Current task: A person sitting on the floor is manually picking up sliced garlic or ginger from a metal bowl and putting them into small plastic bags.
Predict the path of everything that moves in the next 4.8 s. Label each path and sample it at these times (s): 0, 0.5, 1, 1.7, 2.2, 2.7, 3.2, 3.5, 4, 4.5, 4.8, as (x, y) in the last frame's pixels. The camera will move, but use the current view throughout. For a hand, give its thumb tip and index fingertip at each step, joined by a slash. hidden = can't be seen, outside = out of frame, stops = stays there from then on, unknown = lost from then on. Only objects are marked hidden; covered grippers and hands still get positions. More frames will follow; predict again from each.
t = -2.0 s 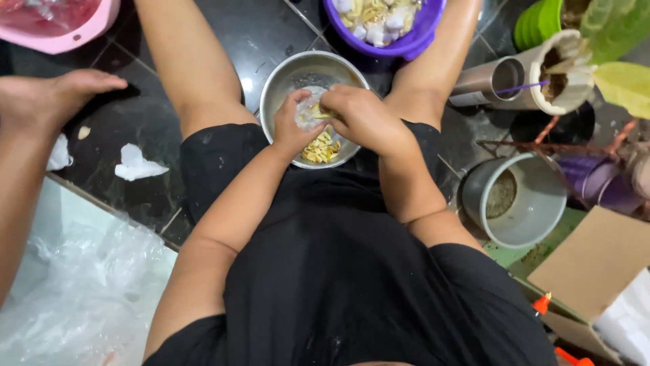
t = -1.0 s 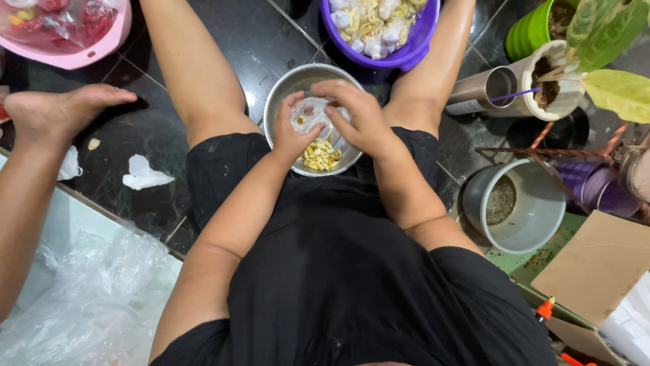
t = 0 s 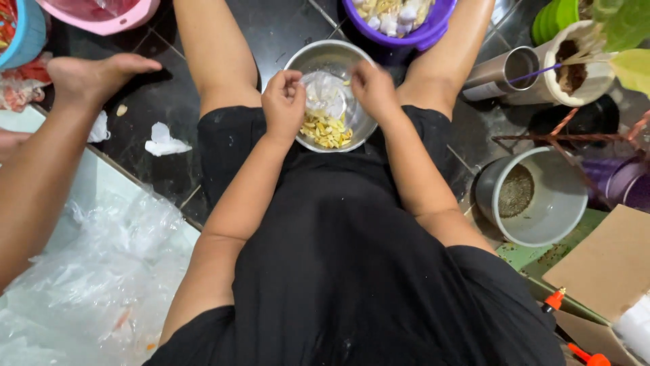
small clear plastic bag of garlic slices: (323, 95) (313, 90) (316, 94) (320, 94) (323, 109) (322, 109) (328, 102) (327, 99) (327, 103) (327, 101) (319, 109)
left hand: (300, 88)/(300, 80) (298, 87)/(289, 79) (299, 95)/(307, 87) (302, 99)/(308, 81) (315, 106)/(320, 87) (315, 109)/(319, 92) (314, 110)/(320, 92) (315, 103)/(321, 91) (323, 103)/(316, 103) (316, 108)/(313, 91) (307, 98)/(303, 99)
right hand: (357, 81)/(354, 73) (329, 143)/(324, 124) (331, 143)/(326, 122) (351, 120)/(343, 109) (334, 106)/(335, 93) (330, 105)/(329, 94) (342, 91)/(342, 77) (338, 101)/(335, 81) (337, 93)/(334, 78) (345, 91)/(338, 81) (333, 101)/(325, 96)

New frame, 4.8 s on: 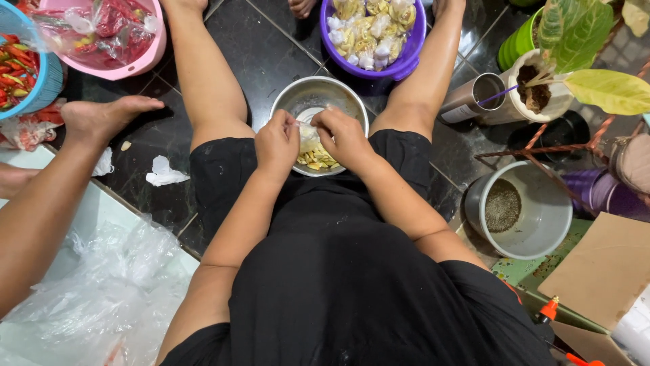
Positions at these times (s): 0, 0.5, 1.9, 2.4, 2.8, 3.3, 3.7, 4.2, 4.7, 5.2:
small clear plastic bag of garlic slices: (308, 136) (302, 132) (298, 141) (315, 131) (318, 154) (324, 131) (309, 136) (309, 118) (342, 119) (304, 110)
left hand: (297, 127)/(293, 128) (289, 120)/(286, 113) (287, 148)/(275, 148) (316, 150)/(314, 150) (334, 173)/(322, 132) (317, 146)/(319, 155) (308, 140)/(307, 155) (288, 135)/(289, 124) (325, 155)/(320, 150) (294, 95)/(290, 101)
right hand: (320, 128)/(312, 124) (314, 139)/(314, 125) (313, 137)/(318, 137) (305, 153)/(293, 133) (305, 151)/(295, 158) (361, 82)/(348, 82) (322, 116)/(274, 115) (349, 92)/(359, 95) (357, 85)/(358, 79) (283, 141)/(285, 148)

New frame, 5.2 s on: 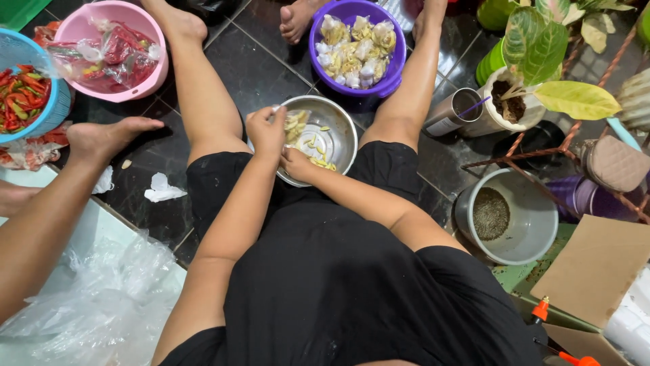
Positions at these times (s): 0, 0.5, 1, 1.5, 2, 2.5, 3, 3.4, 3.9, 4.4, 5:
small clear plastic bag of garlic slices: (294, 125) (289, 126) (301, 136) (304, 125) (306, 133) (311, 132) (316, 135) (310, 131) (309, 130) (346, 97) (364, 69)
left hand: (284, 111)/(280, 117) (283, 123)/(283, 129) (308, 150)/(307, 148) (308, 158)/(302, 139) (318, 173)/(314, 146) (325, 165)/(315, 131) (304, 169)/(316, 135) (295, 155)/(312, 125) (267, 142)/(310, 128) (265, 136)/(268, 132) (286, 149)/(282, 141)
right hand: (274, 155)/(276, 163) (300, 124)/(304, 129) (307, 130)/(312, 131) (303, 133)/(313, 133) (316, 142)/(319, 142) (314, 127)/(313, 118) (310, 139)/(307, 126) (301, 145)/(300, 119) (299, 139)/(296, 127) (345, 103)/(347, 95) (357, 88)/(371, 62)

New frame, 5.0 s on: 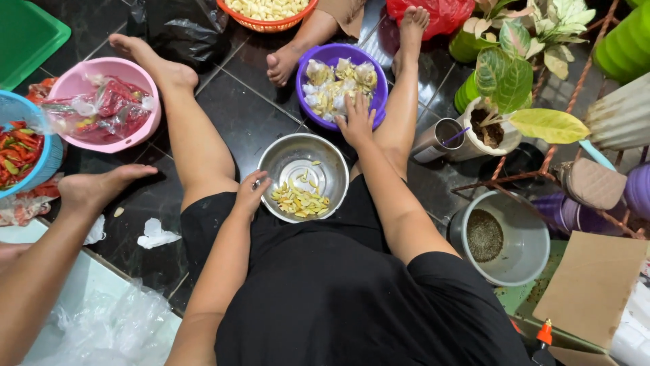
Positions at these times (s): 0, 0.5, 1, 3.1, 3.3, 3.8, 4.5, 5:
empty clear plastic bag: hidden hidden hidden (97, 267) (114, 238) (197, 182) (242, 161) (271, 143)
metal bowl: (303, 177) (299, 176) (296, 173) (294, 164) stops
left hand: (272, 179)/(267, 172) (264, 172)/(259, 171) (262, 169)/(261, 162) (23, 332)/(25, 315) (50, 260)/(46, 263) (143, 190)/(156, 195) (170, 166)/(179, 169) (293, 173)/(278, 159)
right hand: (336, 117)/(346, 93) (324, 145)/(322, 143) (317, 156)/(319, 158) (310, 158)/(309, 152) (309, 155)/(304, 149) (279, 172)/(279, 171) (308, 143)/(310, 147) (289, 161)/(290, 159)

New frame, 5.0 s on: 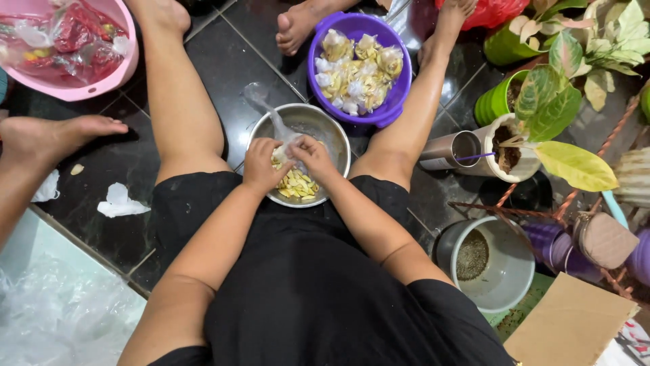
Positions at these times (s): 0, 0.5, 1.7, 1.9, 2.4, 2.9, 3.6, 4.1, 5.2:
empty clear plastic bag: (276, 124) (282, 118) (284, 114) (283, 113) (273, 94) (272, 95) (273, 95) (280, 116) (282, 119)
left hand: (296, 163)/(282, 144) (285, 152)/(278, 156) outside outside (256, 187)/(271, 169) (266, 192)/(269, 161) (279, 218)/(261, 170) (153, 232)/(140, 183) (100, 182)/(134, 125)

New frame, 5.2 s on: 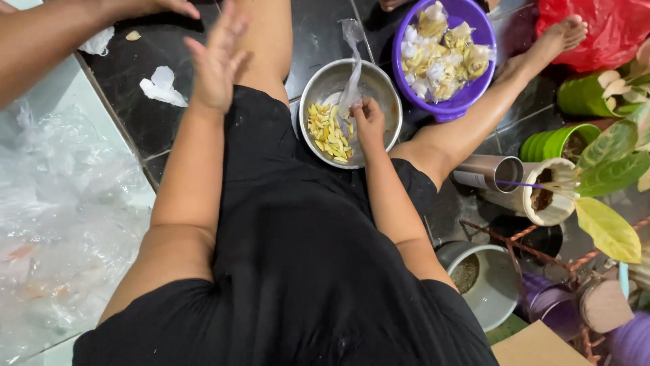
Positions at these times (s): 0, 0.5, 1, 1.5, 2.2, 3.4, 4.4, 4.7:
empty clear plastic bag: (353, 73) (352, 79) (327, 84) (339, 76) (334, 87) (348, 97) (349, 80) (339, 76)
left hand: (185, 44)/(234, 3) (339, 131)/(342, 102) (334, 123)/(333, 116) (333, 102)/(328, 100) (333, 109)/(329, 104) (336, 120)/(329, 100) (334, 110)/(334, 106) (337, 120)/(333, 117)
right hand: (356, 107)/(355, 106) (347, 118)/(349, 116) (351, 111)/(353, 103) (338, 116)/(342, 113) (334, 119)/(342, 109) (347, 114)/(348, 111) (343, 123)/(338, 114) (348, 117)/(341, 106)

